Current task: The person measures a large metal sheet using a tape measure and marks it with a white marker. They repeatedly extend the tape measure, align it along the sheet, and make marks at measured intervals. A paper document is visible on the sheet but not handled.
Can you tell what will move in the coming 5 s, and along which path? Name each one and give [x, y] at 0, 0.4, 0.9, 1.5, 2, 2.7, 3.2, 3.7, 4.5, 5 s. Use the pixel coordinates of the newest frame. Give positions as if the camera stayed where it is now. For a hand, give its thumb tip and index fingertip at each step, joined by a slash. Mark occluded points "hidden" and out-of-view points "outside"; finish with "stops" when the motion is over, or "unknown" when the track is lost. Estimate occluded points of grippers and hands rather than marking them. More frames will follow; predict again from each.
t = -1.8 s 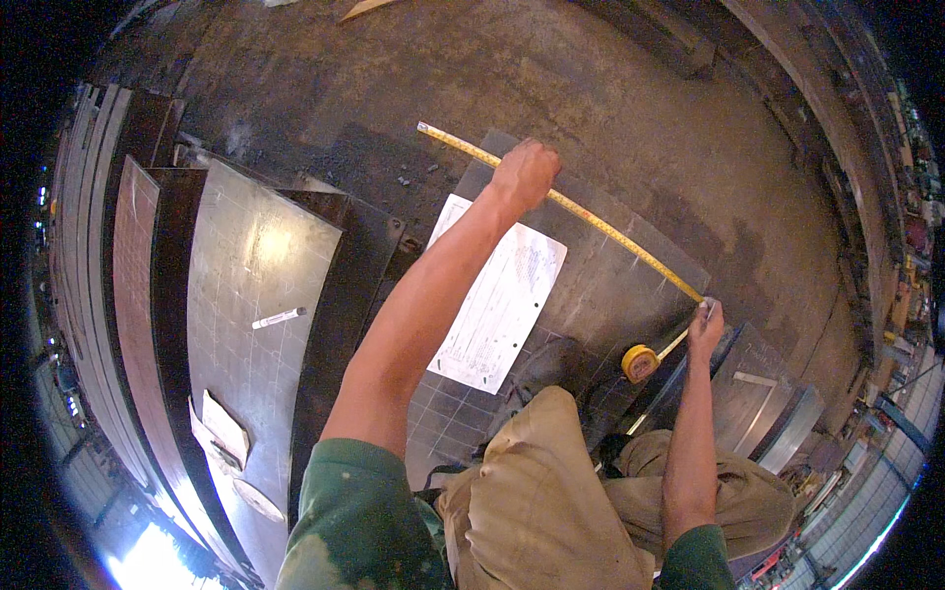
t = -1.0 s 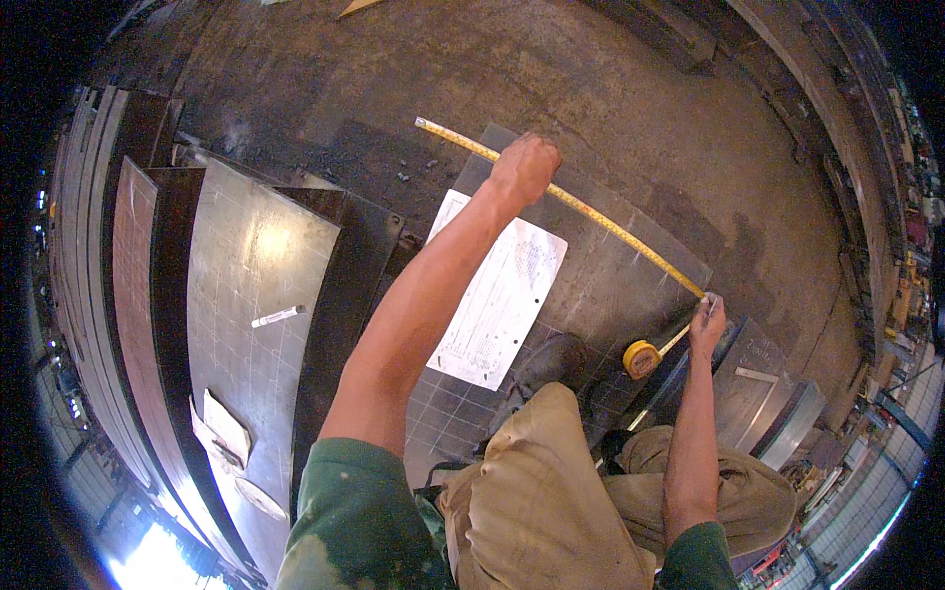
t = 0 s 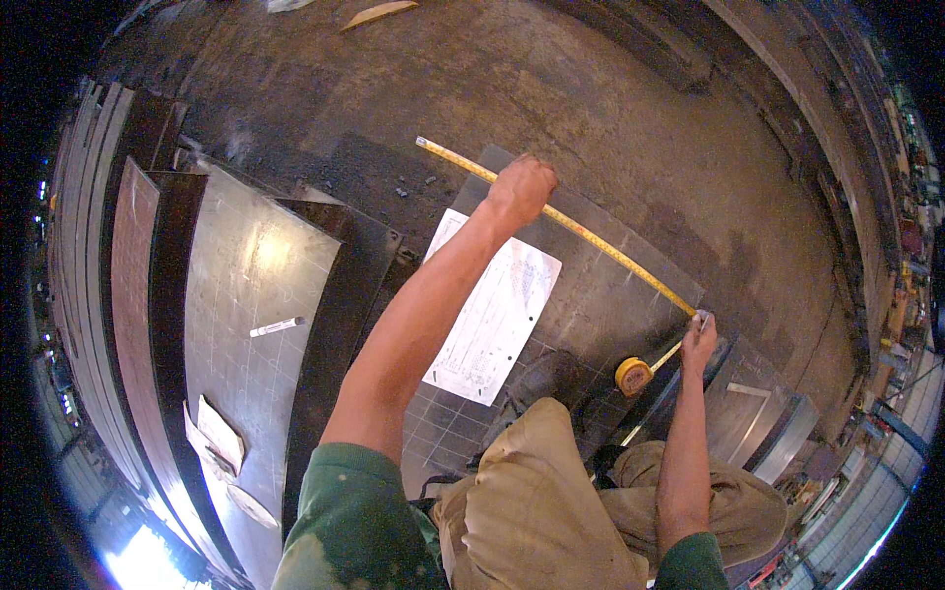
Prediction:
left hand: [537, 191]/[539, 191] [534, 190]/[538, 189] [531, 191]/[534, 191] [534, 189]/[536, 191] [534, 189]/[536, 190] [536, 188]/[538, 190] [535, 189]/[538, 190] [528, 193]/[532, 187] [510, 199]/[516, 190] [512, 199]/[518, 191]

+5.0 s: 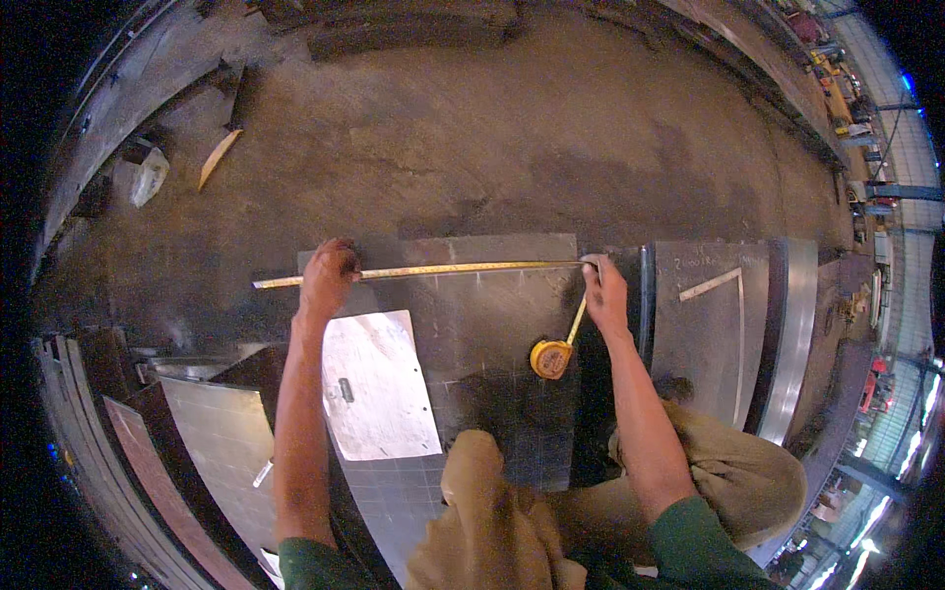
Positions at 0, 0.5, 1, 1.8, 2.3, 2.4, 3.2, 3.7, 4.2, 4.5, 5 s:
yellow tape measure: [551, 358] [549, 357] [524, 346] [564, 376] [558, 378] [558, 371] [544, 366] [522, 370] [531, 366] [531, 366] [539, 363]
small white chalk piece: [589, 261] [643, 322] [691, 384] [560, 351] [551, 328] [549, 323] [532, 281] [478, 287] [484, 275] [473, 274] [507, 242]
left hand: [350, 278]/[349, 269] [356, 277]/[354, 269] [338, 268]/[336, 256] [346, 295]/[350, 282] [295, 347]/[297, 336] [303, 332]/[302, 322] [347, 264]/[345, 256] [342, 246]/[340, 240] [346, 250]/[342, 243] [349, 250]/[346, 243] [354, 260]/[351, 253]
right hand: [583, 266]/[587, 257] [733, 280]/[740, 265] [695, 394]/[694, 376] [557, 356]/[555, 336] [552, 362]/[549, 344] [553, 361]/[552, 338] [531, 289]/[526, 274] [475, 291]/[474, 281] [481, 277]/[488, 270] [470, 276]/[477, 269] [498, 248]/[501, 232]

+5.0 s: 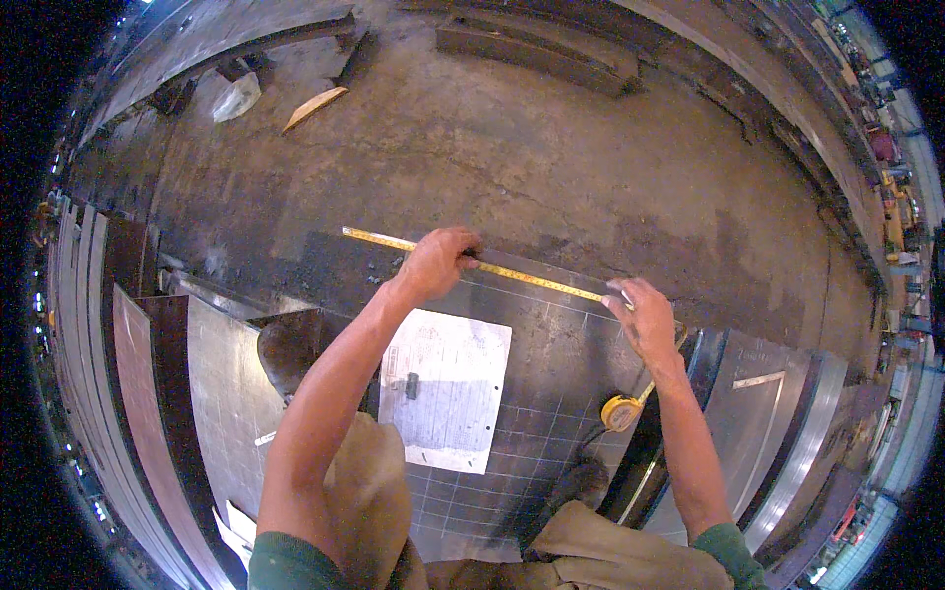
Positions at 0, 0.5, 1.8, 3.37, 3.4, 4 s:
small white chalk piece: [623, 295] [630, 315] [662, 332] [673, 333] stops
left hand: [472, 261]/[470, 253] [429, 266]/[432, 259] [418, 262]/[423, 254] stops
right hand: [614, 298]/[619, 284] [627, 317]/[628, 310] [656, 331]/[660, 326] [668, 333]/[672, 330] stops

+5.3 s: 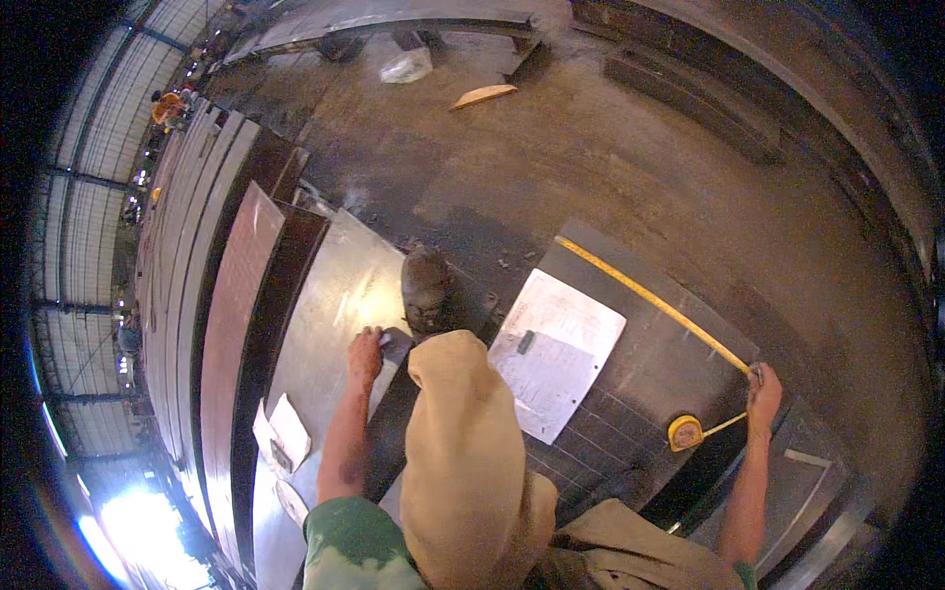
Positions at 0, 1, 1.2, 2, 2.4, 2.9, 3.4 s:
small white chalk piece: [754, 373] hidden hidden [748, 389] [747, 394] [697, 459] [614, 534]
white marker pen: [382, 339] [292, 425] [310, 426] hidden hidden hidden hidden
left hand: [374, 344]/[376, 332] [328, 440]/[305, 431] [331, 430]/[308, 426] [552, 250]/[566, 238] [570, 256]/[575, 245] [578, 260]/[583, 252] [576, 261]/[579, 249]
right hand: [755, 375]/[758, 371] [759, 374]/[760, 367] [760, 375]/[763, 371] [743, 386]/[747, 377] [747, 397]/[759, 385] outside [609, 535]/[621, 532]

